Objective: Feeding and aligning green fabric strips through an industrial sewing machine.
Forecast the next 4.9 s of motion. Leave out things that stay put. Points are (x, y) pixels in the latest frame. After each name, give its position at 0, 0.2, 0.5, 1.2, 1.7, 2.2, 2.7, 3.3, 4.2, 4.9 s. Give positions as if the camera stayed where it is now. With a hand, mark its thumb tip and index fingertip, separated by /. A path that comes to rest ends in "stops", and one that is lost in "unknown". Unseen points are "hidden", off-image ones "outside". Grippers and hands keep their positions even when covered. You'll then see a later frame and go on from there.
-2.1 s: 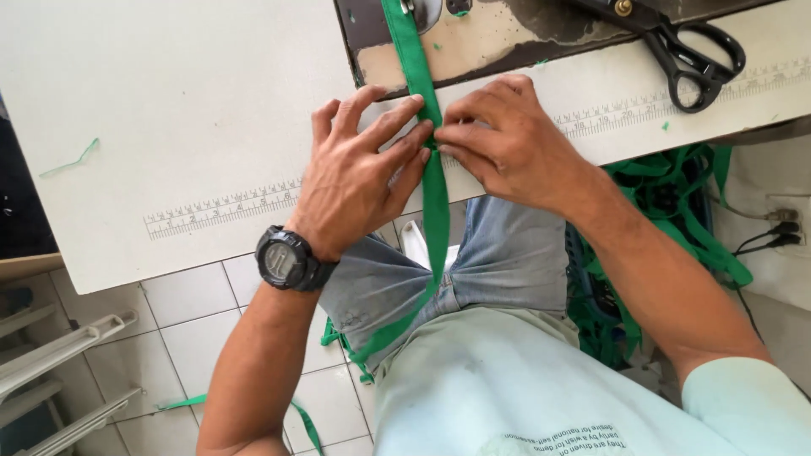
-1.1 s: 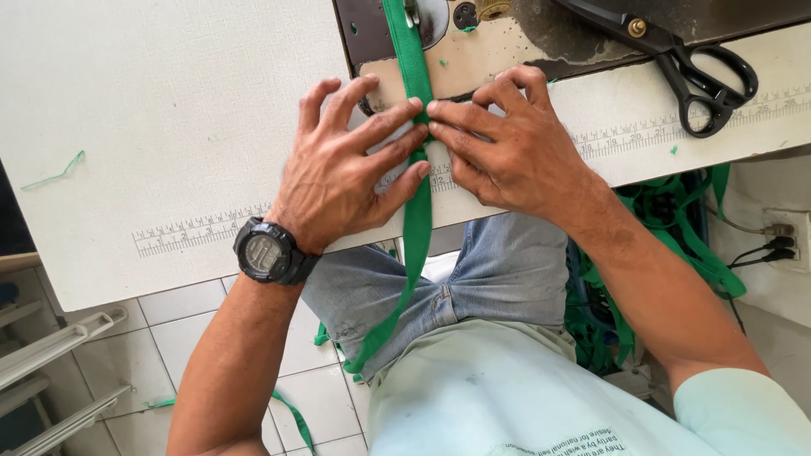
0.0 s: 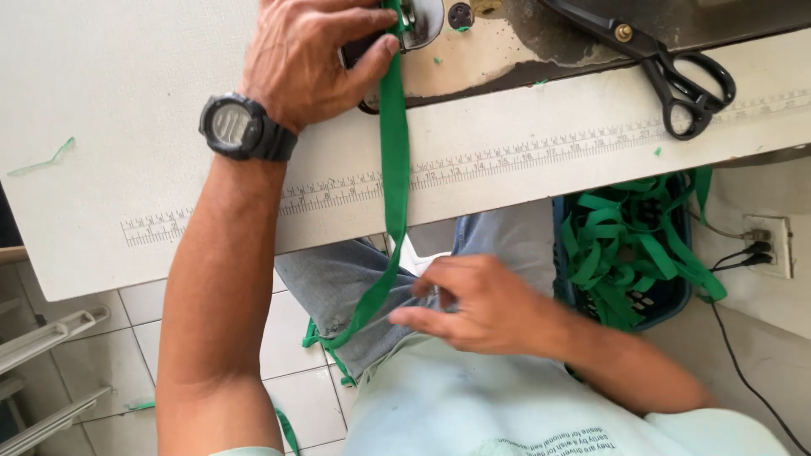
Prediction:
long green fabric strip: (395, 171) (387, 189) (515, 217) (444, 197) (442, 198) (443, 201) (444, 199) (441, 197) (443, 219) (449, 235)
right hand: (397, 316)/(413, 282) (374, 291)/(371, 259) (497, 258)/(475, 240) (459, 258)/(460, 249) (462, 264)/(467, 228) (458, 260)/(447, 239) (459, 253)/(449, 232) (453, 248)/(447, 225) (440, 262)/(437, 256) (483, 316)/(482, 281)

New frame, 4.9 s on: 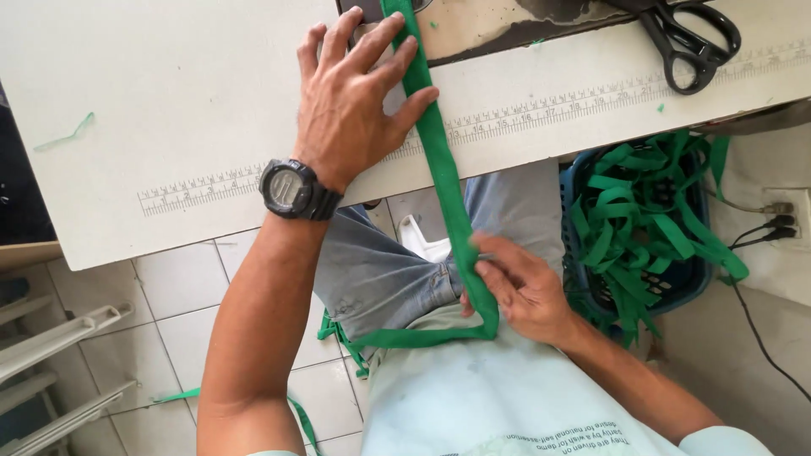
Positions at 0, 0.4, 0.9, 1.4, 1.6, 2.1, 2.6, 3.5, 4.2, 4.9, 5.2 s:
long green fabric strip: (447, 190) (448, 176) (444, 171) (436, 164) (431, 154) (431, 162) (427, 156) (408, 163) (505, 142) (503, 187) (467, 188)
left hand: (434, 91)/(412, 43) (435, 91)/(417, 47) (431, 78)/(415, 34) (426, 71)/(414, 38) (424, 67)/(411, 34) (421, 55)/(408, 24) (416, 43)/(404, 8) outside (489, 300)/(487, 263) (411, 135)/(399, 92) (424, 75)/(410, 42)
right hand: (484, 272)/(482, 235) (463, 270)/(460, 260) (468, 266)/(456, 255) (453, 229)/(442, 221) (450, 211)/(433, 202) (433, 169)/(424, 162) (423, 131)/(416, 118) (425, 58)/(398, 32) (541, 250)/(532, 181) (553, 240)/(538, 219) (490, 274)/(475, 271)

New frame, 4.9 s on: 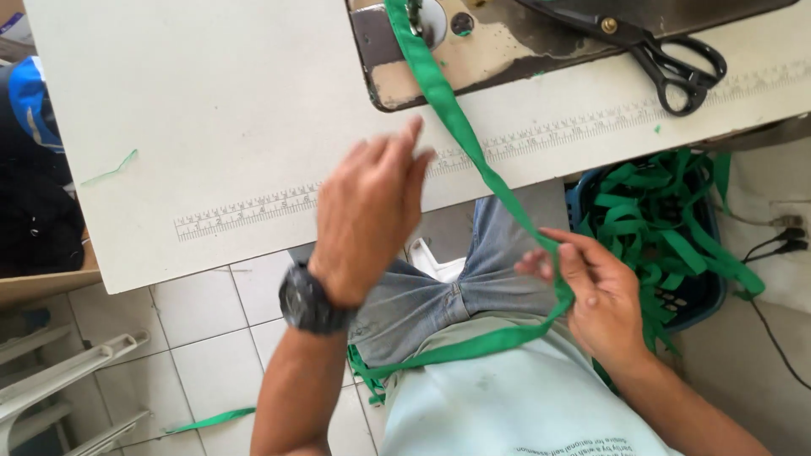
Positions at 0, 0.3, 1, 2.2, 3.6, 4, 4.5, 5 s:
long green fabric strip: (513, 205) (480, 207) (460, 191) (443, 172) (411, 179) (410, 204) (493, 118) (505, 222)
left hand: (430, 159)/(418, 122) (439, 107)/(425, 80) (452, 136)/(435, 96) (437, 103)/(422, 63) (403, 31)/(378, 3) (375, 313)/(374, 316) (536, 86)/(535, 87) (521, 344)/(518, 342)
right hand: (563, 253)/(548, 234) (505, 288)/(491, 285) (471, 235)/(466, 232) (442, 179)/(444, 178) (422, 75)/(416, 70) (468, 284)/(469, 267) (680, 213)/(628, 162) (511, 258)/(537, 225)

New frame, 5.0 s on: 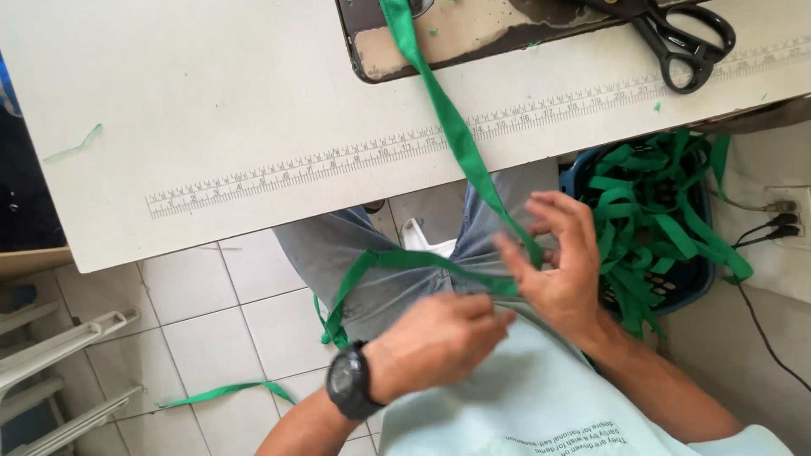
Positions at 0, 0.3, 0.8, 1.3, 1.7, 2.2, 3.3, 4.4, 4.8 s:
long green fabric strip: (494, 203) (518, 188) (460, 194) (444, 182) (442, 170) (442, 152) (426, 139) (404, 137) (397, 144)
left hand: (505, 329)/(502, 327) (434, 146)/(432, 100) (443, 117)/(421, 63) (441, 125)/(424, 77) (444, 125)/(429, 81) (452, 128)/(433, 83) (428, 77)/(412, 32) (401, 7)/outside (377, 44)/(366, 20)
right hand: (499, 241)/(528, 206) (529, 217)/(501, 208) (479, 230)/(471, 232) (453, 223)/(452, 222) (471, 226)/(451, 219) (467, 226)/(451, 220) (437, 148)/(423, 144) (413, 64)/(402, 57) (471, 80)/(401, 16)

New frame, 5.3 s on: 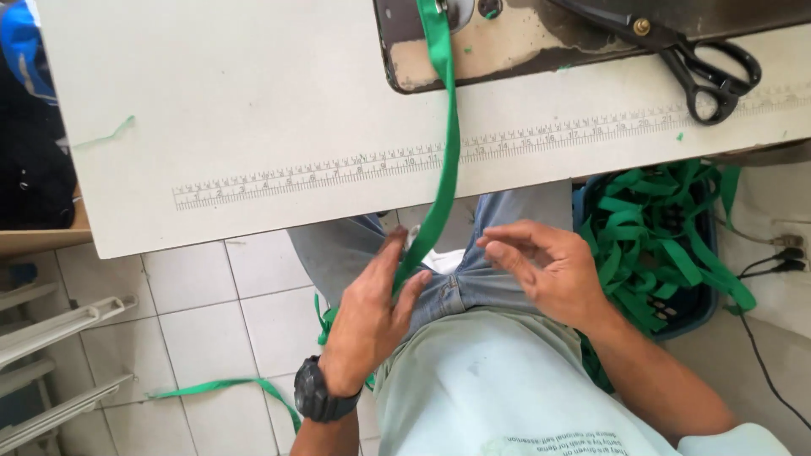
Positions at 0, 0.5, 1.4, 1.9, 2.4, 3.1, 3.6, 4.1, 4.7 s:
long green fabric strip: (447, 187) (503, 192) (470, 209) (469, 200) (458, 192) (461, 184) (461, 169) (457, 148) (452, 156)
left hand: (426, 278)/(406, 231) (395, 296)/(398, 285) (493, 424)/(493, 415) (466, 259)/(487, 260) (477, 194)/(456, 149) (472, 149)/(454, 104) (470, 130)/(454, 84) (467, 115)/(451, 70) (458, 87)/(445, 44)
right hand: (489, 252)/(485, 237) (593, 395)/(563, 399) (506, 268)/(479, 261) (492, 308)/(470, 295) (479, 323)/(460, 310) (472, 273)/(458, 267) (470, 237)/(459, 230) (474, 192)/(452, 187) (457, 137)/(448, 133)

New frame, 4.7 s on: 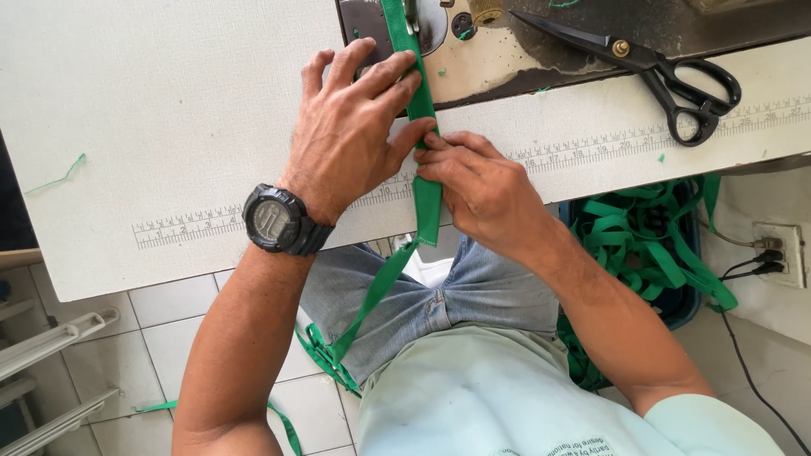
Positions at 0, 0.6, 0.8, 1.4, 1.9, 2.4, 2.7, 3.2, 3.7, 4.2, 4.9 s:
long green fabric strip: (427, 193) (408, 188) (401, 188) (384, 226) (487, 239) (452, 222) (448, 207) (441, 191) (407, 169) (392, 170) (402, 213)
left hand: (430, 121)/(415, 76) (415, 59)/(392, 21) (408, 43)/(388, 9) (394, 302)/(357, 308) (533, 369)/(488, 347) (434, 202)/(426, 157) (435, 208)/(430, 157) (431, 178)/(429, 127) (412, 109)/(415, 84) (412, 70)/(407, 43) (355, 22)/outside
right hand: (432, 172)/(422, 169) (421, 119)/(405, 110) (418, 104)/(405, 98) (416, 176)/(396, 167) (437, 170)/(430, 152) (434, 181)/(437, 160) (439, 179)/(434, 163) (438, 160)/(432, 140) (425, 118)/(417, 90) (435, 113)/(429, 68) (395, 316)/(375, 307)

